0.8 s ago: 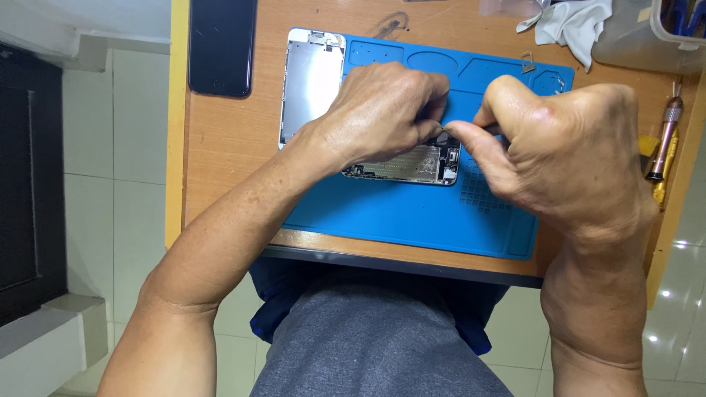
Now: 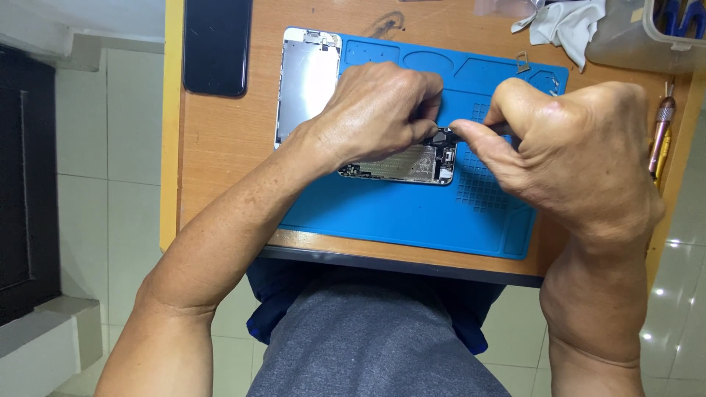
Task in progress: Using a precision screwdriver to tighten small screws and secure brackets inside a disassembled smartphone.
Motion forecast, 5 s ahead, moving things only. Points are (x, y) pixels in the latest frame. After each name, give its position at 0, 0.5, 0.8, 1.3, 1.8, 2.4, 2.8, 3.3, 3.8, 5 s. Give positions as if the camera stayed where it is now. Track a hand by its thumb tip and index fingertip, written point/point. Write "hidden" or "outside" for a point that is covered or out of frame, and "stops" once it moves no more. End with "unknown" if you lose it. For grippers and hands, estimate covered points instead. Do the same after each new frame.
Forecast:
black precision screwdriver: (499, 130) (497, 131) (498, 131) (505, 124) (507, 126) (514, 122) (520, 98) (524, 61) (456, 70) (447, 73)
left hand: (426, 126)/(422, 121) (426, 125)/(422, 122) (428, 126)/(422, 122) (431, 125)/(423, 121) (432, 126)/(423, 119) (433, 123)/(425, 118) (439, 91)/(440, 114) (352, 35)/(341, 32) (357, 49)/(354, 43) (354, 43)/(357, 43)
right hand: (448, 125)/(509, 131) (459, 134)/(492, 128) (444, 130)/(506, 135) (461, 115)/(497, 119) (459, 119)/(495, 119) (469, 114)/(503, 119) (508, 79)/(539, 85) (507, 47)/(533, 50) (450, 78)/(454, 61) (443, 86)/(441, 69)

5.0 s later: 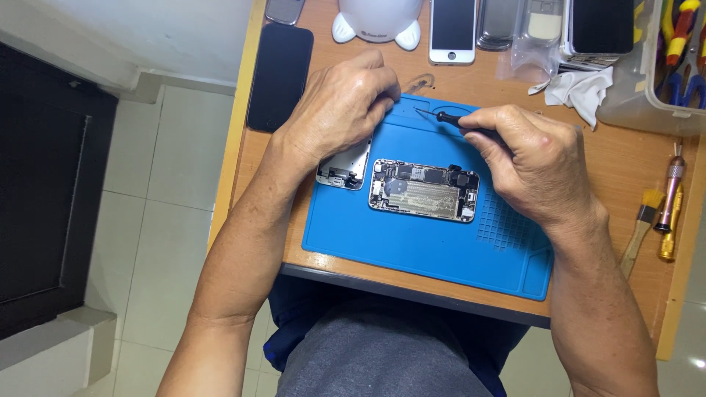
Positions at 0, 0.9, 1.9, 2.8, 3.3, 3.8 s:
black precision screwdriver: (470, 124) (494, 119) (506, 112) (513, 117) stops
left hand: (390, 96)/(392, 95) (416, 84)/(412, 106) (426, 98)/(424, 109) (429, 98)/(429, 122) stops
right hand: (466, 134)/(464, 120) (493, 118)/(493, 109) (507, 106)/(508, 103) (529, 111)/(523, 105) (524, 111)/(520, 107) (518, 116)/(516, 114)

